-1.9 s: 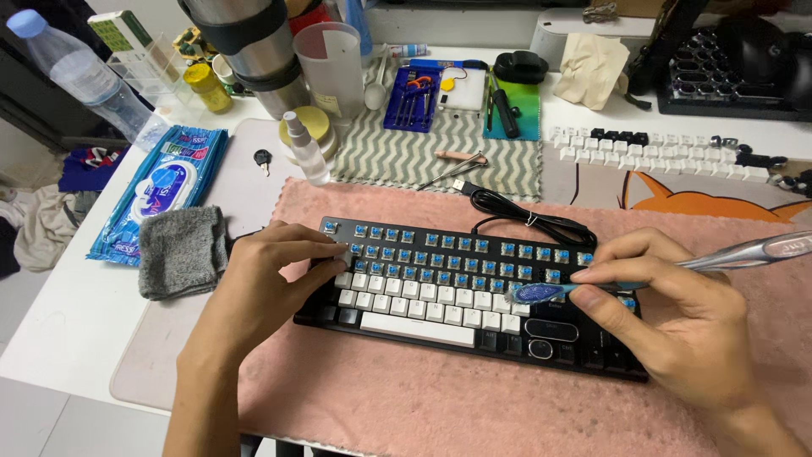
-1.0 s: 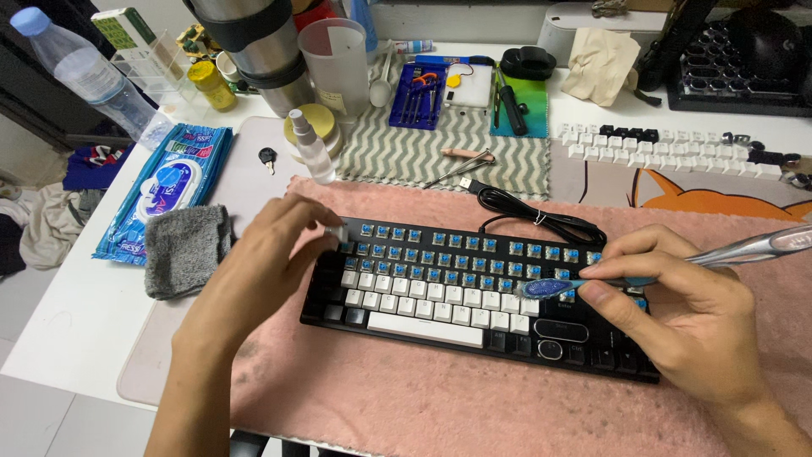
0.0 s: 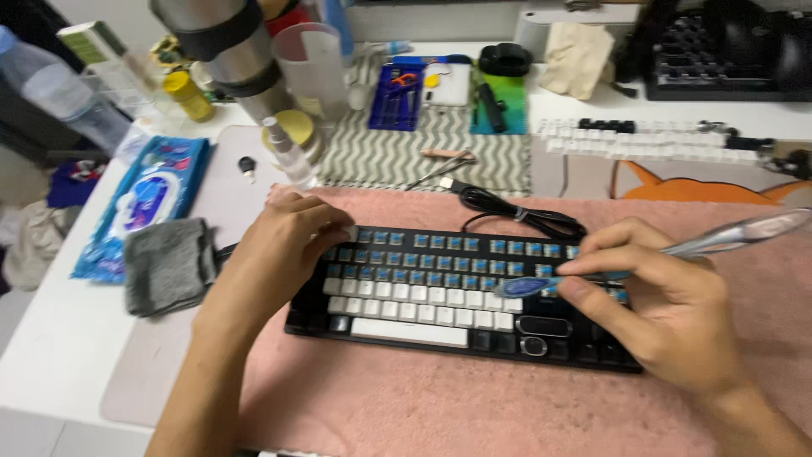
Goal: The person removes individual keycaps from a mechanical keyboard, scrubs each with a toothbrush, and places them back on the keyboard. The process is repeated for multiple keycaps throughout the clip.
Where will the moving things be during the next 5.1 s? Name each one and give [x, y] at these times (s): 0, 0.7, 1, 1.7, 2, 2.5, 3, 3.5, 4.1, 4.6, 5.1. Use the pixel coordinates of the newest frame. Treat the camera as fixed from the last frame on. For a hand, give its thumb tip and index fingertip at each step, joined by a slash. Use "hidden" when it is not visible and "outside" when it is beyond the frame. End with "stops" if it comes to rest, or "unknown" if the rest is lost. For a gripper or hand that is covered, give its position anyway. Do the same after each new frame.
blue and silver toothbrush: [657, 255] [726, 212] [795, 185] outside outside [678, 274] [557, 368] [576, 351] [578, 348] [593, 332] [578, 332]
white keycap: hidden hidden hidden hidden hidden [506, 324] [454, 407] [448, 406] [435, 397] [449, 392] [455, 391]
left hand: [346, 233]/[352, 232] [408, 220]/[398, 200] [534, 180]/[546, 136] [540, 163]/[533, 146] [551, 164]/[549, 164] [517, 347]/[519, 308] [451, 415]/[451, 403] [466, 444]/[429, 420] [442, 419]/[426, 397] [446, 411]/[461, 374] [455, 412]/[472, 371]
right hand: [564, 286]/[566, 268] [619, 226]/[621, 212] [704, 165]/[709, 159] [739, 148]/[742, 144] [732, 153]/[734, 148] [576, 305]/[575, 289] [494, 420]/[476, 403] [504, 397]/[493, 381] [504, 398]/[494, 381] [515, 371]/[511, 357] [513, 375]/[501, 364]

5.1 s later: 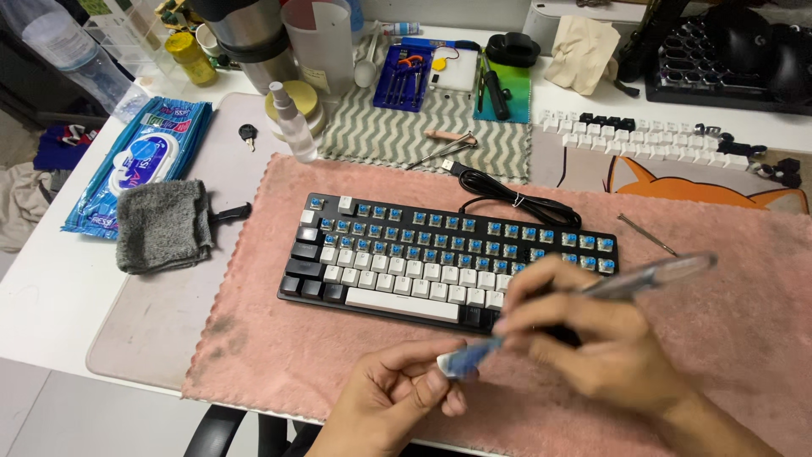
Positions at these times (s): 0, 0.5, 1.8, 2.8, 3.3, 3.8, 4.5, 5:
blue and silver toothbrush: [574, 305] [566, 314] [630, 250] [714, 204] [806, 187] outside [721, 198] [564, 325]
white keycap: [447, 364] [438, 357] [329, 242] stops
white keycap: hidden hidden hidden hidden hidden hidden [537, 228] [459, 369]
left hand: [447, 381]/[465, 345] [443, 376]/[442, 338] [327, 246]/[329, 227] [290, 233]/[303, 228] [557, 166]/[564, 148] [554, 164]/[550, 144] [553, 244]/[549, 231] [469, 381]/[464, 365]
right hand: [507, 344]/[497, 332] [495, 353]/[486, 339] [542, 265]/[542, 252] [643, 191]/[648, 180] [748, 151]/[756, 140] [796, 138]/[791, 134] [623, 214]/[623, 204] [494, 372]/[485, 360]

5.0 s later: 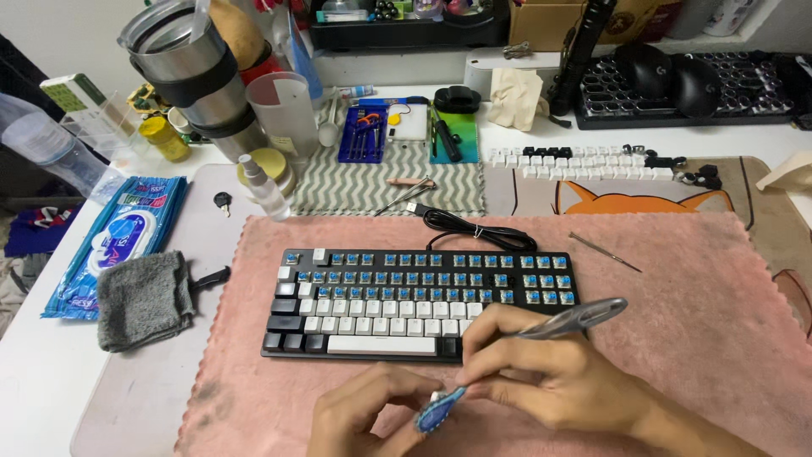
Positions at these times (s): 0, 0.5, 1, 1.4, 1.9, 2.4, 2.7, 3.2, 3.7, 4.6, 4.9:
blue and silver toothbrush: [523, 340] [531, 321] [535, 316] [533, 312] [544, 292] [541, 301] [541, 306] [546, 305] [545, 308] [559, 315] [570, 307]
white keycap: [438, 397] [424, 414] [427, 402] [442, 383] [437, 377] [440, 382] [440, 376] [431, 364] [427, 365] [433, 362] [404, 364]
left hand: [449, 407]/[442, 392] [449, 434]/[425, 411] [449, 418]/[415, 414] [468, 400]/[430, 397] [456, 395]/[424, 384] [453, 388]/[446, 372] [455, 388]/[443, 358] [440, 378]/[439, 342] [438, 373]/[442, 338] [429, 378]/[446, 346] [415, 382]/[409, 351]
right hand: [468, 394]/[458, 384] [475, 371]/[464, 361] [483, 368]/[474, 358] [485, 366]/[477, 354] [495, 339]/[487, 329] [492, 352]/[483, 341] [488, 353]/[479, 342] [486, 347]/[478, 333] [483, 351]/[475, 334] [487, 348]/[484, 330] [494, 325]/[494, 309]

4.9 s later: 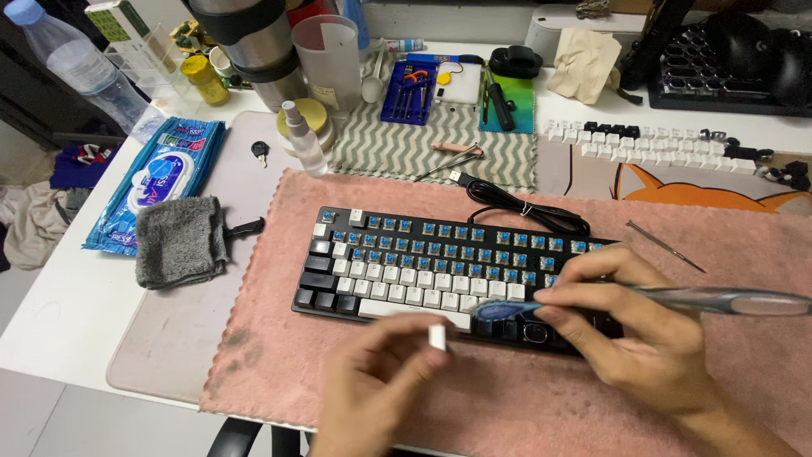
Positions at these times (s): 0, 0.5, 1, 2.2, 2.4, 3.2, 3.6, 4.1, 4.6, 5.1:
blue and silver toothbrush: [637, 300] [650, 281] [688, 244] outside outside [626, 294] [584, 326] [577, 344] [587, 324] [591, 317]
white keycap: [438, 336] [357, 246] hidden [355, 254] stops
white keycap: hidden hidden hidden hidden hidden [495, 323] [443, 382] [449, 367] [447, 373] [448, 366]
left hand: [448, 356]/[444, 324] [356, 255]/[361, 242] [359, 258]/[364, 247] [585, 171]/[575, 157] [572, 166]/[572, 171] [489, 354]/[469, 266] [448, 389]/[432, 339] [457, 393]/[449, 346] [450, 380]/[449, 340] [450, 375]/[443, 339]
right hand: [543, 309]/[546, 292] [557, 282]/[558, 270] [591, 239]/[594, 231] [807, 139]/outside [811, 138]/outside [537, 333]/[534, 317] [509, 363]/[499, 349] [503, 380]/[489, 362] [508, 357]/[500, 339] [508, 349]/[501, 332]

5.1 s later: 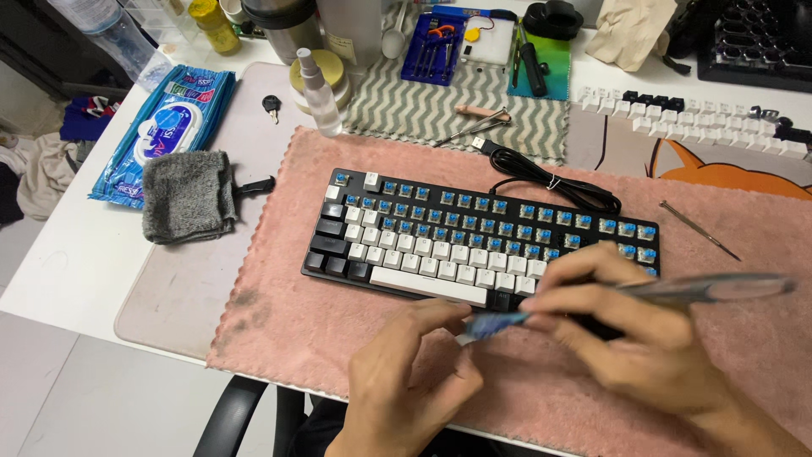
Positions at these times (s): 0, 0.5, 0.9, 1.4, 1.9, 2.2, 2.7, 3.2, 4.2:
blue and silver toothbrush: [627, 296] [606, 325] [616, 297] [609, 320] [622, 313] [626, 316] [648, 295] [656, 313] [690, 271]
white keycap: [466, 338] [467, 346] [462, 336] [472, 335] [471, 336] [467, 347] [470, 337] [477, 335] [388, 223]
left hand: [466, 347]/[462, 310] [484, 347]/[463, 304] [468, 346]/[469, 318] [476, 359]/[477, 324] [480, 363]/[481, 323] [479, 364]/[455, 340] [454, 327]/[477, 343] [462, 325]/[458, 333] [397, 224]/[395, 218]
right hand: [530, 324]/[525, 305] [518, 353]/[508, 336] [526, 327]/[519, 308] [519, 352]/[510, 330] [528, 343]/[521, 324] [530, 357]/[525, 334] [544, 332]/[544, 313] [560, 330]/[559, 303] [586, 269]/[603, 256]

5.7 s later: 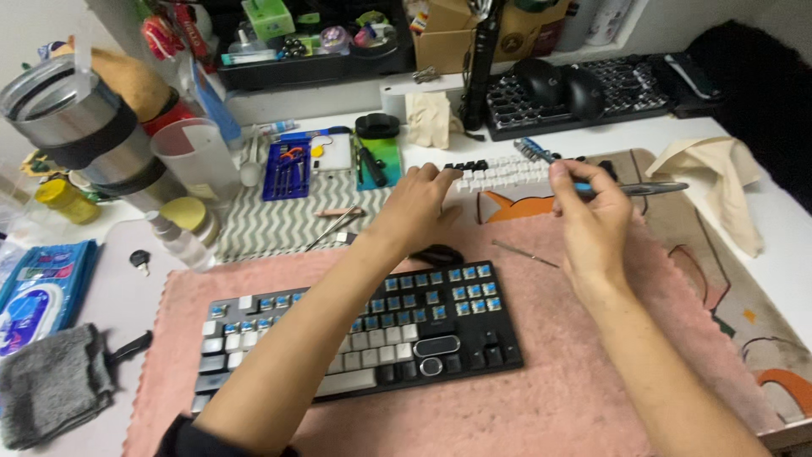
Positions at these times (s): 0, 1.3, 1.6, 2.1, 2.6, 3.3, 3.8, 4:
blue and silver toothbrush: [603, 188] [489, 276] [458, 329] [443, 354] [447, 345] [447, 350] [449, 335] [438, 358]
white keycap: hidden [388, 343] [358, 409] [347, 448] [355, 443] [353, 436] stops
left hand: [454, 211]/[458, 174] [400, 352]/[372, 307] [365, 418]/[337, 376] [366, 451]/[337, 409] [365, 449]/[338, 405] [357, 442]/[346, 417] [364, 438]/[344, 405] [367, 450]/[350, 404]
right hand: [558, 164]/[561, 160] [434, 313]/[430, 303] [409, 379]/[402, 367] [397, 410]/[386, 401] [402, 399]/[393, 387] [398, 410]/[388, 393] [403, 386]/[393, 374] [392, 411]/[383, 401]

